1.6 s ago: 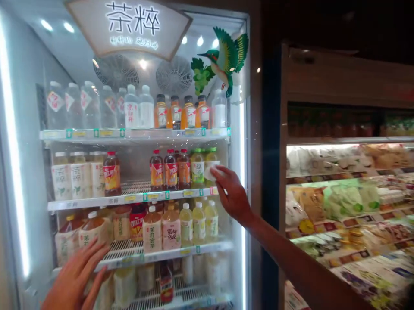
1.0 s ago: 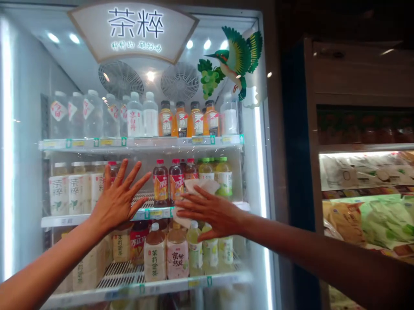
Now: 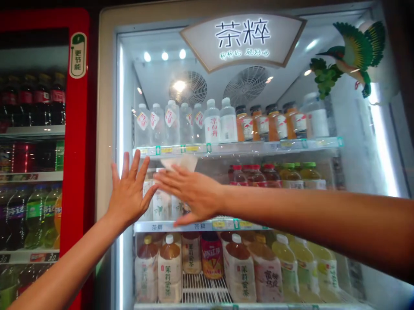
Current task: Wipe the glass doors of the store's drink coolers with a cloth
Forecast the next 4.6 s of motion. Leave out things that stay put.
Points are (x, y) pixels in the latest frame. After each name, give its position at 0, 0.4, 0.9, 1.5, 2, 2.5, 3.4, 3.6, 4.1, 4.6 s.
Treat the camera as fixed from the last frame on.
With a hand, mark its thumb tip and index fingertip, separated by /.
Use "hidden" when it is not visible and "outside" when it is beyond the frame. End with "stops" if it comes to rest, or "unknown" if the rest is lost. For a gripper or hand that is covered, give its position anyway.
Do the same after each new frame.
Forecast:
white wiping cloth: (179, 172) (202, 170) (346, 124) (387, 127) (356, 152) (342, 126) (306, 251) (313, 222) (357, 264) (320, 266)
left hand: (156, 184)/(150, 158) (168, 181)/(168, 155) (273, 169)/(287, 140) (335, 164)/(342, 136) (303, 167)/(320, 138) (264, 179)/(281, 151) (252, 231)/(255, 208) (252, 237)/(254, 215) (264, 268)/(270, 247) (249, 274)/(258, 251)
right hand: (174, 201)/(160, 161) (193, 196)/(175, 162) (307, 173)/(297, 131) (365, 169)/(358, 123) (351, 183)/(338, 133) (297, 182)/(305, 134) (273, 270)/(281, 222) (289, 268)/(298, 221) (323, 290)/(331, 246) (292, 298)/(301, 251)

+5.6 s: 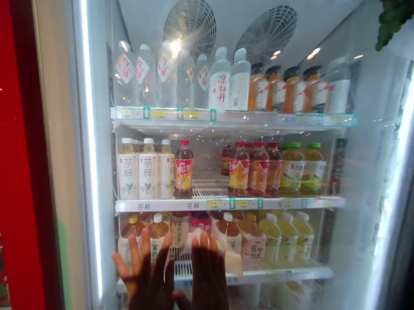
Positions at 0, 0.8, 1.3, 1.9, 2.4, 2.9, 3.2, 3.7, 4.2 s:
white wiping cloth: (210, 251) (282, 235) (386, 256) outside (406, 180) (308, 189) (258, 153) (190, 140) (244, 41)
left hand: (163, 260)/(168, 239) (219, 251)/(229, 231) unknown
right hand: (168, 290)/(195, 239) (242, 259)/(267, 220) (330, 260)/(362, 227) (388, 215)/outside (356, 210)/(395, 169) (277, 210)/(289, 167) (227, 201)/(242, 136) (170, 186)/(163, 125) (194, 111)/(191, 58)

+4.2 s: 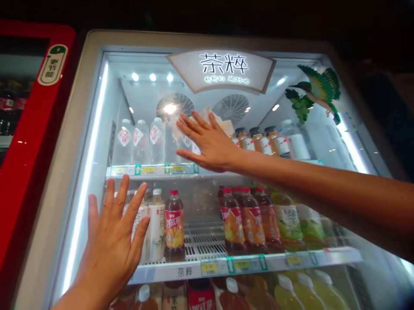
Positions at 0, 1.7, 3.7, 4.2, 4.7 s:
white wiping cloth: (204, 132) hidden (344, 303) (398, 264) outside
left hand: (143, 218)/(147, 187) (280, 227)/(293, 198) outside/(308, 302) unknown

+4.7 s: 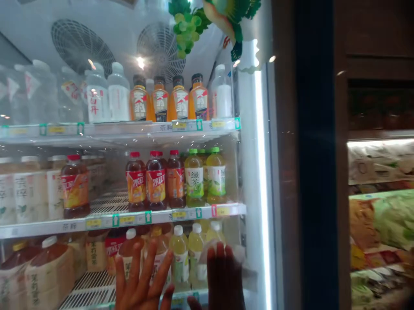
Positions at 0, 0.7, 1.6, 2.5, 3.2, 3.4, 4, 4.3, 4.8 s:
white wiping cloth: (221, 256) (138, 252) outside (130, 266) (122, 224) (131, 252) (122, 246) (109, 209) (134, 245)
left hand: (156, 279)/(169, 255) (81, 290)/(68, 264) outside (134, 308)/(127, 304) (149, 251)/(156, 219) (154, 279)/(163, 235) (144, 266)/(150, 233) (138, 239)/(134, 203) (149, 274)/(162, 229)
right hand: (187, 280)/(212, 242) (109, 283)/(125, 250) outside (117, 297)/(113, 273) (172, 256)/(169, 222) (173, 255)/(170, 222) (174, 254)/(169, 222) stops

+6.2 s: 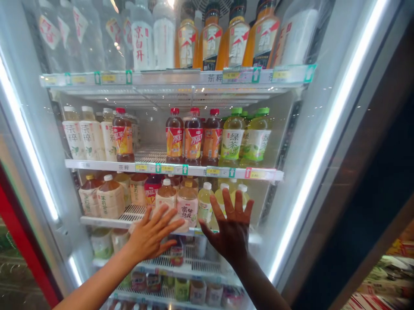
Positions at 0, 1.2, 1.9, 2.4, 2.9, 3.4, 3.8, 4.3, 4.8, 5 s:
white wiping cloth: (158, 224) (62, 178) (131, 161) (196, 116) (265, 62) (195, 114) (134, 138) (32, 102) (20, 94) outside
left hand: (171, 232)/(177, 212) (85, 194)/(79, 170) (148, 188)/(157, 156) (224, 157)/(236, 112) (304, 90)/(334, 54) (213, 138)/(228, 98) (149, 152)/(149, 117) (69, 126)/(49, 94) (55, 112)/(15, 70) (50, 109)/(11, 69)
right hand: (202, 215)/(214, 198) (137, 192)/(135, 171) (183, 181)/(183, 157) (248, 171)/(271, 143) (258, 170)/(319, 145) (240, 172)/(268, 142) (184, 158)/(194, 125) (119, 135)/(105, 107) (110, 121)/(95, 90) (119, 122)/(97, 89)

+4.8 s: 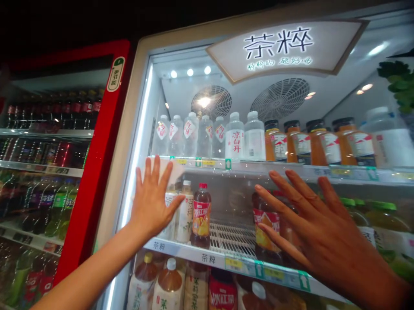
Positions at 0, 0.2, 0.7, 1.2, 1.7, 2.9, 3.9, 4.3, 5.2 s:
white wiping cloth: (160, 176) (152, 163) (153, 180) (163, 180) (260, 185) outside (221, 184) (186, 160) (221, 223)
left hand: (178, 191)/(167, 159) (175, 188)/(165, 158) (177, 198)/(166, 163) (188, 208)/(176, 171) (287, 221)/(286, 175) outside (150, 171)/(155, 148) (142, 190)/(149, 163) (181, 274)/(193, 243)
right hand: (266, 220)/(256, 188) (279, 224)/(268, 190) (274, 229)/(270, 195) (280, 235)/(279, 196) (389, 231)/(403, 193) outside (233, 239)/(209, 187) (181, 191)/(172, 153) (222, 292)/(200, 225)

